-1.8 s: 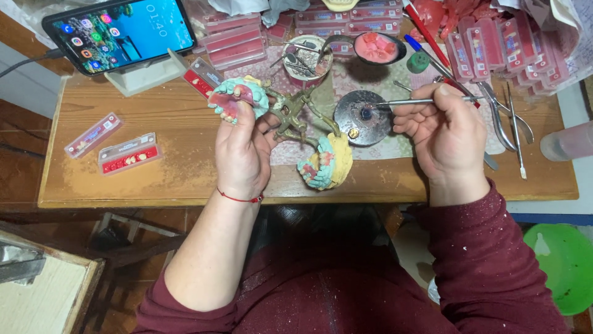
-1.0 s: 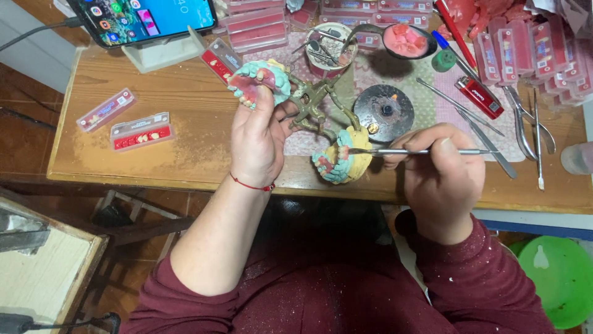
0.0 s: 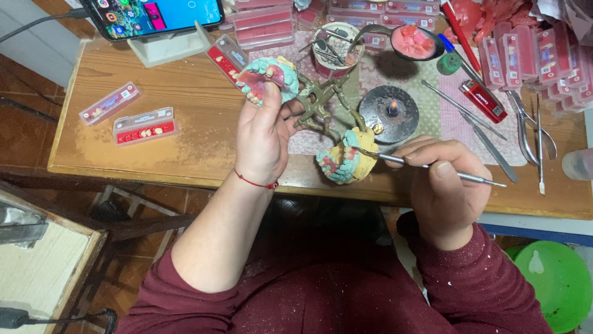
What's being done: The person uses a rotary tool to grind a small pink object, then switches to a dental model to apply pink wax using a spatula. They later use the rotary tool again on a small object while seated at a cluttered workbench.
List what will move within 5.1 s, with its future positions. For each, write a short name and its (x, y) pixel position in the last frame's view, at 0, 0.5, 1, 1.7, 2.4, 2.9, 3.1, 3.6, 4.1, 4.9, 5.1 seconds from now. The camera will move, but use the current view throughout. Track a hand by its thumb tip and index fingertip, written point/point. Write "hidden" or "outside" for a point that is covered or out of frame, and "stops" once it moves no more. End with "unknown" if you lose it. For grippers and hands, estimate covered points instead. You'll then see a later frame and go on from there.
metal wax spatula: (428, 166) (423, 181) (412, 204) (411, 210) (458, 118) (466, 124) (467, 127) (468, 127) (468, 126) (452, 136) (431, 169)
right hand: (443, 169)/(413, 168) (424, 176)/(405, 171) (404, 201)/(396, 187) (399, 199)/(393, 189) (482, 106)/(447, 113) (488, 111)/(452, 114) (488, 113)/(451, 116) (488, 114)/(454, 115) (490, 114)/(452, 120) (483, 129)/(450, 132) (455, 159)/(423, 168)

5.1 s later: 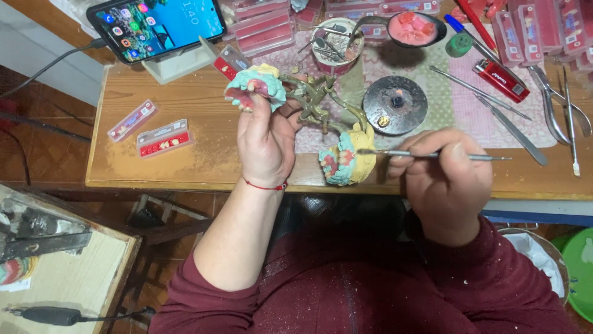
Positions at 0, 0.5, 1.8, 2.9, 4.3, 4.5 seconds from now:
metal wax spatula: (434, 155) (425, 163) (423, 185) (485, 47) (462, 85) (458, 101)
right hand: (458, 141)/(426, 154) (441, 157)/(410, 167) (430, 186)/(406, 184) (504, 32)/(470, 36) (488, 68)/(456, 77) (491, 85)/(456, 98)

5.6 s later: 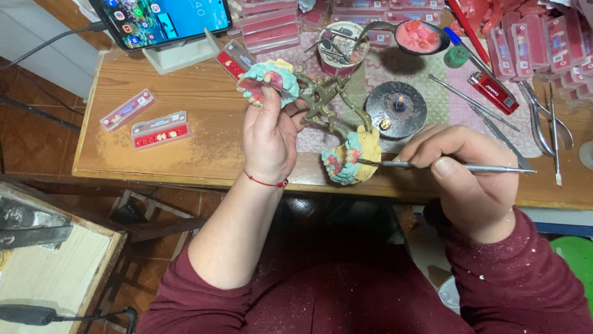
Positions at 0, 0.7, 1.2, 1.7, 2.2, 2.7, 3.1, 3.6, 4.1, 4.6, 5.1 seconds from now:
brass articulator with teal and yellow dental models: (321, 102) (319, 102) (321, 102) (319, 100) (319, 99) (319, 101) (278, 92) (68, 166) (19, 249) (13, 265) (199, 191)
metal wax spatula: (445, 166) (452, 150) (435, 149) (409, 197) (482, 162) (526, 79) (460, 120) (445, 121) stops
left hand: (267, 90)/(284, 79) (264, 89)/(283, 76) (265, 89)/(285, 75) (263, 87)/(282, 72) (262, 88)/(278, 74) (263, 89)/(279, 76) (216, 88)/(243, 73) outside/(18, 172) outside outside (140, 187)/(129, 157)
right hand: (442, 163)/(426, 167) (459, 150)/(430, 155) (454, 144)/(419, 151) (389, 196)/(385, 179) (484, 151)/(457, 132) (531, 65)/(498, 64) (459, 139)/(459, 119) (382, 186)/(383, 163) (216, 200)/(228, 130) (193, 272)/(164, 259) (259, 253)/(238, 187)

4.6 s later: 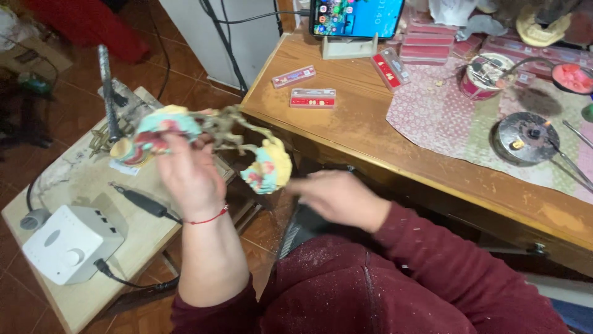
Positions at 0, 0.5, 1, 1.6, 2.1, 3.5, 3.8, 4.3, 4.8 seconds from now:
brass articulator with teal and yellow dental models: (222, 133) (365, 135) (452, 151) (457, 150) (457, 154) (452, 153) (451, 153) (451, 150) (450, 162)
left hand: (164, 133)/(179, 115) (353, 105)/(349, 84) (473, 126)/(471, 88) (467, 124)/(460, 68) (470, 131)/(463, 77) (470, 132)/(463, 77) (470, 129)/(461, 80) (461, 108)/(463, 85) (460, 105)/(469, 111)
right hand: (302, 207)/(288, 186) (371, 212)/(378, 151) (423, 220)/(432, 175) (456, 246)/(455, 188) (450, 253)/(450, 194) (442, 248)/(448, 192) (439, 246)/(447, 190) (433, 247)/(448, 191) (456, 252)/(484, 192)

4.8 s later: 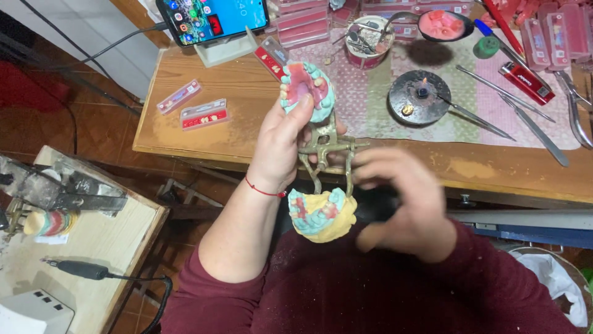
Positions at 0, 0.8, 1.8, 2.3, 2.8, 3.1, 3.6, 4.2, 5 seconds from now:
brass articulator with teal and yellow dental models: (323, 150) (340, 155) (335, 152) (327, 160) (322, 101) (327, 94) (329, 98) (324, 96) (324, 96)
left hand: (304, 94)/(324, 92) (334, 120)/(322, 94) (328, 119)/(319, 96) (314, 111)/(329, 101) (308, 66)/(298, 42) (320, 68)/(309, 37) (333, 84)/(315, 40) (167, 127)/(162, 114) (187, 124)/(184, 112)
right hand: (346, 244)/(352, 175) (355, 111)/(355, 106) (356, 107)/(356, 107) (488, 66)/(476, 90) (489, 6)/outside (488, 66)/(508, 66) (342, 173)/(368, 112) (353, 183)/(364, 166) (214, 188)/(221, 147)

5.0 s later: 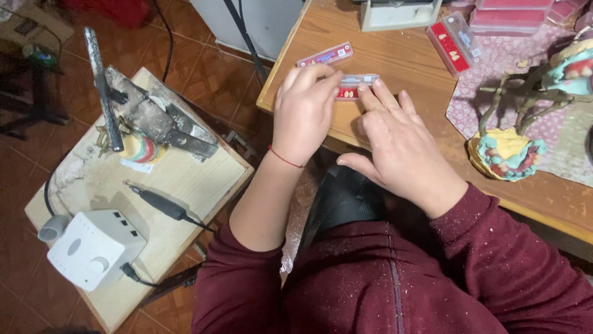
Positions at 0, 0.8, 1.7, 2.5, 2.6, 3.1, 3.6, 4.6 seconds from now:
small artificial tooth: hidden hidden hidden (352, 101) (358, 99) (330, 181) (271, 245) hidden
left hand: (332, 85)/(337, 71) (347, 93)/(349, 85) (344, 101)/(352, 90) (355, 113)/(345, 98) (359, 112)/(351, 98) (332, 184)/(324, 176) (265, 256)/(260, 247) (183, 212)/(181, 215)
right hand: (340, 163)/(364, 122) (346, 156)/(365, 97) (352, 161)/(368, 122) (353, 159)/(371, 126) (352, 154)/(376, 118) (336, 188)/(331, 183) (275, 242)/(280, 242) (314, 209)/(305, 198)

